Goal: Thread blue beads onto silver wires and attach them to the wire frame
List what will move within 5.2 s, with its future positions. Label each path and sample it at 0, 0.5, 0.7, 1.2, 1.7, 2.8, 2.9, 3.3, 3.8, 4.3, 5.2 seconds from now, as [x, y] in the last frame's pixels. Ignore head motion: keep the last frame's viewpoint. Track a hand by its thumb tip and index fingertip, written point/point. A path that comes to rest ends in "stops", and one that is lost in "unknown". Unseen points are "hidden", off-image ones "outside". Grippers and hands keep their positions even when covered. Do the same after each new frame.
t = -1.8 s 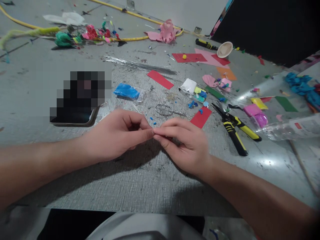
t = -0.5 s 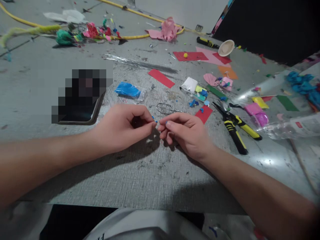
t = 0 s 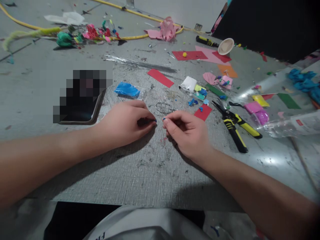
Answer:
small blue clay bead cluster: [164, 119] [166, 120] [162, 121] [160, 121] [161, 121] [156, 135] [157, 134] [154, 152] stops
left hand: [154, 123]/[153, 124] [157, 116]/[155, 118] [160, 120]/[157, 122] [162, 122]/[158, 124] [163, 123]/[157, 125] [164, 140]/[155, 139] [163, 139]/[155, 140] [154, 128]/[155, 132] [149, 123]/[150, 126] [160, 127]/[156, 130] [158, 128]/[153, 132]
right hand: [163, 121]/[164, 126] [165, 122]/[163, 125] [163, 124]/[160, 127] [162, 126]/[159, 129] [162, 125]/[158, 128] [158, 139]/[157, 140] [158, 138]/[158, 139] [167, 123]/[167, 128] [168, 120]/[171, 126] [158, 132]/[155, 129] [168, 128]/[168, 134]

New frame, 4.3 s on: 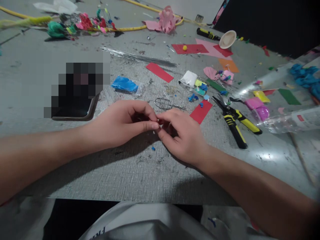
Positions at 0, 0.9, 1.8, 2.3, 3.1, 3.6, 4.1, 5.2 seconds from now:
left hand: [159, 123]/[155, 126] [156, 124]/[152, 128] [155, 124]/[151, 127] [157, 123]/[147, 129] [153, 126]/[145, 134] [152, 127]/[148, 131] [150, 148]/[156, 152] [161, 123]/[152, 131]
right hand: [157, 128]/[154, 125] [167, 123]/[167, 130] [157, 124]/[151, 125] [159, 127]/[151, 125] [152, 131]/[154, 124] [159, 120]/[160, 124] [161, 122]/[157, 124] [160, 137]/[151, 131]

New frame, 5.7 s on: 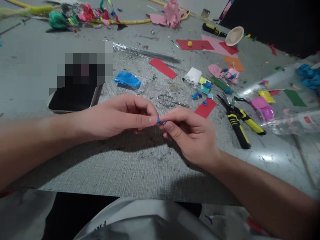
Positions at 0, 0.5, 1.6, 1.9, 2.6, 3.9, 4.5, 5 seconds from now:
small plastic bag of blue clay: [129, 80] [129, 80] [129, 80] [129, 80] [129, 80] [139, 84] [141, 96] [148, 113]
small blue clay bead cluster: [159, 121] [161, 121] [163, 114] [163, 112] [149, 133] stops
left hand: [165, 122]/[152, 130] [163, 120]/[156, 125] [167, 118]/[157, 122] [169, 116]/[157, 121] [150, 133]/[147, 138] [141, 91]/[139, 91] [140, 103]/[145, 95] [147, 112]/[154, 113]
right hand: [164, 126]/[158, 124] [164, 122]/[159, 121] [168, 120]/[158, 118] [169, 118]/[161, 117] [154, 145]/[156, 147] [161, 112]/[161, 119] [169, 106]/[168, 112] [165, 111]/[158, 111]

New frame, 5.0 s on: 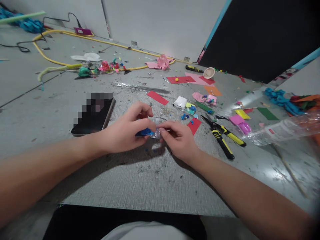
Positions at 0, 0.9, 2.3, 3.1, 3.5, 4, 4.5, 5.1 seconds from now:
small plastic bag of blue clay: [147, 133] [144, 131] [145, 124] [134, 115] stops
left hand: [146, 132]/[152, 133] [148, 137]/[155, 128] [147, 127]/[152, 121] [160, 135]/[160, 138] [158, 136]/[158, 134] [150, 133]/[145, 135] [152, 131]/[152, 131] [157, 135]/[156, 144]
right hand: [160, 130]/[155, 131] [158, 138]/[151, 138] [167, 120]/[168, 125] [158, 134]/[155, 137] [158, 135]/[154, 138] [167, 124]/[166, 131] [156, 137]/[156, 140] [159, 140]/[149, 137]

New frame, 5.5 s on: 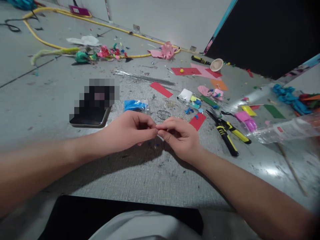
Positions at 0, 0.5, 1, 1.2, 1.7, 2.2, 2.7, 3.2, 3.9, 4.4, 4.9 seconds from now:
small blue clay bead cluster: [150, 143] [150, 143] [152, 138] [153, 136] [155, 131] [164, 127] [166, 125] stops
tiny blue clay bead: [162, 128] [165, 125] [166, 129] [164, 130] [171, 123] [167, 128] hidden hidden hidden hidden hidden
left hand: [160, 132]/[155, 140] [159, 126]/[155, 132] [144, 139]/[153, 144] [147, 140]/[154, 148] [156, 131]/[157, 133] [168, 131]/[167, 129] [167, 129]/[168, 123] [167, 126]/[169, 122] [168, 128]/[169, 124] [168, 132]/[168, 127] [168, 130]/[168, 127]
right hand: [157, 133]/[154, 132] [162, 123]/[160, 126] [166, 126]/[162, 134] [164, 127]/[161, 134] [171, 120]/[164, 134] [169, 128]/[160, 143] [167, 125]/[163, 142] [166, 123]/[162, 140] [166, 123]/[162, 140] [166, 127]/[164, 142] [168, 125]/[164, 142]

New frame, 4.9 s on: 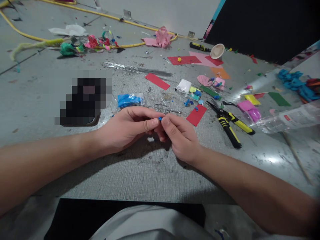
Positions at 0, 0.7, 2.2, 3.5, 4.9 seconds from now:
small blue clay bead cluster: [160, 119] [158, 119] [149, 136] stops
left hand: [164, 125]/[165, 122] [164, 125]/[164, 126] [149, 122]/[147, 124] [159, 117]/[157, 126] [160, 123]/[159, 127]
right hand: [163, 120]/[161, 138] [160, 120]/[159, 136] [157, 127]/[156, 129] [159, 122]/[154, 123] [158, 126]/[153, 125]

